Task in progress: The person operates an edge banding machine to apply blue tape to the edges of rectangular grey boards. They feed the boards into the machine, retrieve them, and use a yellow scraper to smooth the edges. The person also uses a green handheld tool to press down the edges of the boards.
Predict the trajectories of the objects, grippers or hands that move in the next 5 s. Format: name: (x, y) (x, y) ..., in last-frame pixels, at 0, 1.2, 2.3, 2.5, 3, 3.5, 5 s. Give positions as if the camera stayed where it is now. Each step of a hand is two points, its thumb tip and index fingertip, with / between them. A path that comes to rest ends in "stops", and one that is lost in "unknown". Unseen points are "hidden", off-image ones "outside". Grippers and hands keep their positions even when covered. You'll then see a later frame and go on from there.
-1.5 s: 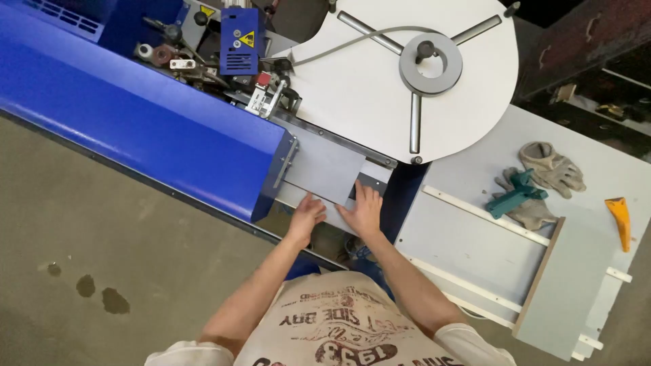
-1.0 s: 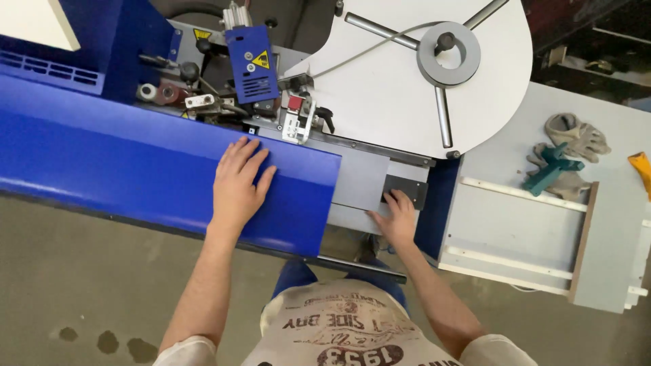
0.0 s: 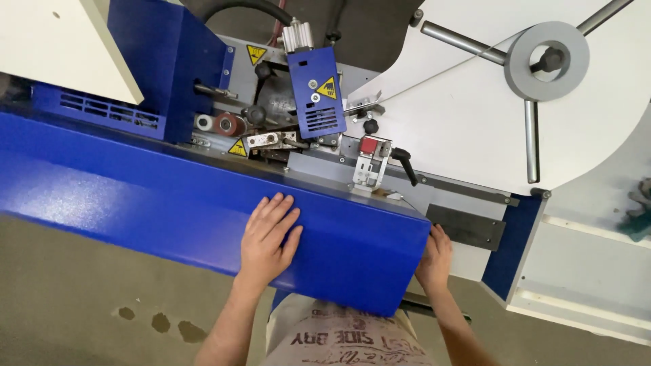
rectangular grey board: (348, 176) (161, 125) (161, 125) (161, 125) (161, 125) (161, 125) hidden
left hand: (302, 224)/(300, 209) (159, 172)/(150, 154) (156, 168)/(149, 150) (156, 168)/(149, 149) (161, 168)/(149, 146) (166, 169)/(151, 145) (174, 174)/(158, 157)
right hand: (412, 244)/(420, 233) (368, 201)/(378, 199) (373, 198)/(379, 199) (374, 199)/(381, 199) (285, 197)/(307, 177) (212, 196)/(235, 157) (213, 196)/(236, 166)

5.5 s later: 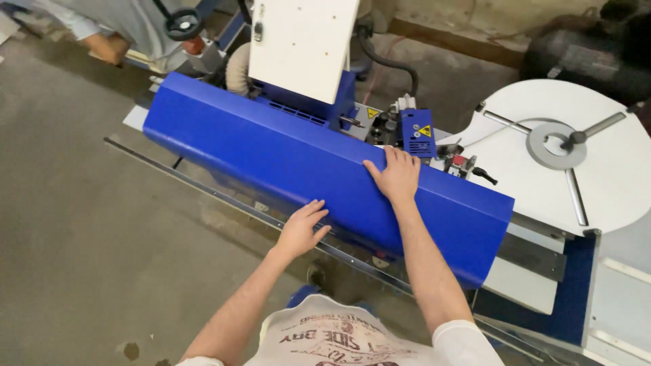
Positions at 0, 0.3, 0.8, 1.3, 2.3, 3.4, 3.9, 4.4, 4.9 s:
left hand: (328, 226)/(327, 209) (280, 242)/(278, 233) (173, 266)/(178, 261) (144, 243)/(152, 240) (141, 153)/(145, 144) (157, 140)/(167, 142) (156, 137)/(166, 141) (154, 134)/(165, 139) (162, 136)/(170, 141)
right hand: (365, 160)/(386, 146) (366, 158)/(386, 145) (352, 155)/(374, 148) (344, 153)/(366, 147) (227, 111)/(234, 101) (225, 107)/(232, 99) stops

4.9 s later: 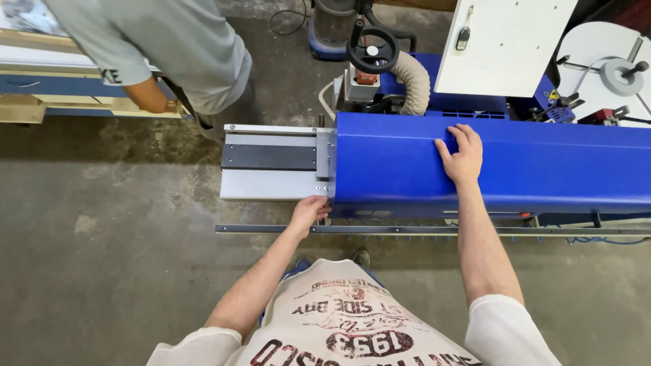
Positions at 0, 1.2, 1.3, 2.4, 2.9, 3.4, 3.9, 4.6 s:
rectangular grey board: (324, 156) (311, 154) (310, 154) (301, 156) (288, 157) (216, 178) (482, 214) outside
left hand: (326, 198)/(327, 199) (327, 176)/(326, 182) (327, 176)/(327, 182) (306, 173)/(301, 177) (281, 175)/(277, 178) (202, 202)/(197, 201) (410, 218)/(410, 207) outside
right hand: (437, 138)/(449, 128) (436, 139)/(449, 128) (436, 139)/(449, 128) (439, 139)/(452, 129) (440, 139)/(452, 129) (444, 140)/(456, 131) (540, 253)/(544, 249) outside

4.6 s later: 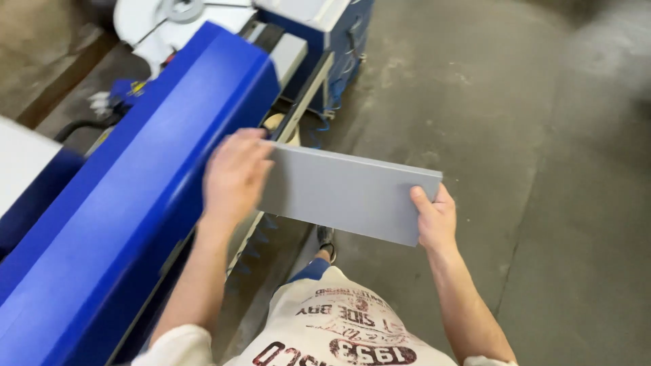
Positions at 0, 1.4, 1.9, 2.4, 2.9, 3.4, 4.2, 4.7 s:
rectangular grey board: (344, 194) outside outside (331, 4) (333, 3) outside outside outside
left hand: (273, 156)/(272, 145) (332, 14)/(330, 29) (330, 11)/(330, 26) (332, 18)/(333, 33) (334, 15)/(334, 31) (333, 12)/(334, 28) (334, 6)/(336, 25) (334, 2)/(336, 21)
right hand: (414, 188)/(420, 186) outside outside outside outside outside outside outside

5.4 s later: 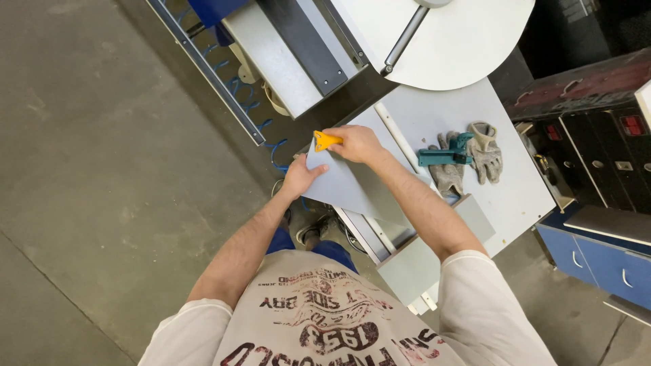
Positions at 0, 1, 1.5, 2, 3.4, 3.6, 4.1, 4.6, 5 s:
rectangular grey board: (351, 186) (361, 185) (356, 183) (355, 181) (363, 185) (363, 185) (359, 183) (378, 212) (369, 189)
yellow scraper: (328, 140) (391, 195) (396, 205) (414, 221) (406, 212) (402, 214) (429, 214) (474, 242) (442, 209)
left hand: (329, 166)/(312, 165) (344, 174)/(338, 143) (387, 188)/(385, 158) (381, 170)/(387, 159) (356, 168)/(351, 165) (401, 202)/(395, 195) (300, 151)/(281, 150) (308, 166)/(310, 164) (307, 171)/(305, 162)
right hand: (330, 147)/(323, 132) (391, 191)/(389, 186) (403, 195)/(399, 190) (419, 215)/(415, 210) (393, 215)/(403, 206) (383, 214)/(395, 202) (422, 202)/(418, 207) (457, 228)/(451, 221) (426, 203)/(433, 201)

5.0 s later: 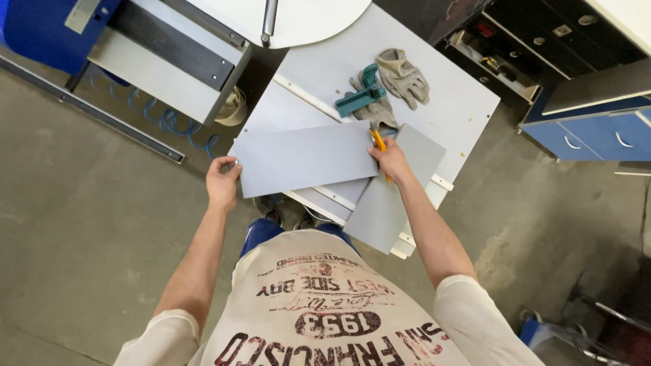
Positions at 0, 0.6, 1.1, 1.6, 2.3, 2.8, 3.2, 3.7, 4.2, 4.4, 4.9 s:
rectangular grey board: (304, 159) (299, 158) (303, 157) (307, 158) (302, 159) (307, 162) (317, 175) (321, 186) (290, 170) (291, 172) (294, 179)
yellow scraper: (381, 147) (379, 162) (367, 172) (283, 189) (371, 151) (417, 178) (445, 199) (461, 210) (416, 203) (407, 209) (375, 172)
left hand: (240, 166)/(233, 158) (245, 162)/(234, 159) (245, 162)/(239, 164) (248, 162)/(245, 166) (251, 195)/(247, 188) (214, 188)/(211, 167) (203, 203)/(202, 177) (190, 219)/(189, 189) (190, 125)/(200, 123) (206, 127)/(216, 135) (228, 161)/(232, 164)
right hand: (368, 149)/(375, 145) (380, 168)/(377, 153) (372, 177)/(364, 163) (287, 197)/(279, 182) (362, 152)/(372, 150) (397, 179)/(403, 174) (421, 193)/(428, 189) (435, 202)/(442, 195) (391, 203)/(397, 196) (379, 206)/(385, 196) (365, 176)/(371, 177)

